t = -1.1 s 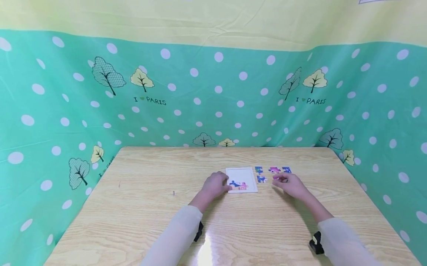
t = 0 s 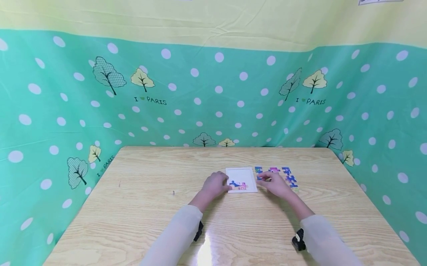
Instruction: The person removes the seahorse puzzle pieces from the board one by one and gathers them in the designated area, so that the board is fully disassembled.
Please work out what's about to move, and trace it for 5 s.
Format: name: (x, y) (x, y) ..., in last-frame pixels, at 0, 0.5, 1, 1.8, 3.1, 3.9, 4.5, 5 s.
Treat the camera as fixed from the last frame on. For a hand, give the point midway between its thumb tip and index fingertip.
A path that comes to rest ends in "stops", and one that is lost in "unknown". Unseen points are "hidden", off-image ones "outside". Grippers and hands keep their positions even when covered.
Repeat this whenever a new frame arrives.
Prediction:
right hand: (256, 180) (250, 181) (245, 182) (243, 184) (242, 187) (242, 186) stops

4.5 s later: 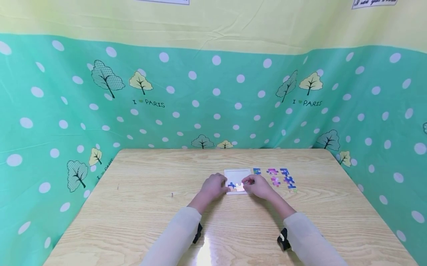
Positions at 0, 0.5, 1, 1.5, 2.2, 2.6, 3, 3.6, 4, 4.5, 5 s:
pink puzzle piece with blue and orange patches: (240, 187) (240, 187) (240, 187) (242, 185) (248, 185) (251, 185) (255, 186) (262, 187) (265, 188) (268, 189) (272, 190)
right hand: (241, 186) (241, 185) (241, 184) (243, 183) (249, 182) (252, 181) (256, 182) (264, 183) (267, 185) (270, 185) (274, 186)

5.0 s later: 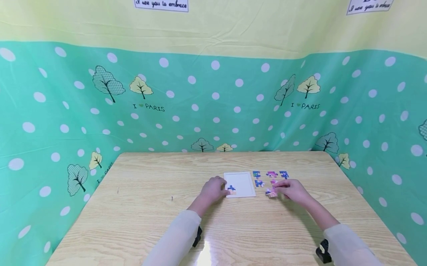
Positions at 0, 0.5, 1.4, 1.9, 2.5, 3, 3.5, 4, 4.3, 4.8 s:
right hand: (274, 189) (277, 189) (281, 192) (282, 192) (278, 195) (278, 195) (277, 192) (268, 188) (262, 187) (250, 187)

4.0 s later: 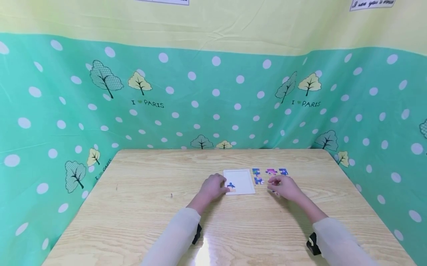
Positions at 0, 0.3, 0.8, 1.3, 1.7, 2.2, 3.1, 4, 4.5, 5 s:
right hand: (268, 186) (261, 185) (250, 185) (241, 186) (234, 188) (230, 188) (228, 188) (228, 187) (229, 185) (232, 185)

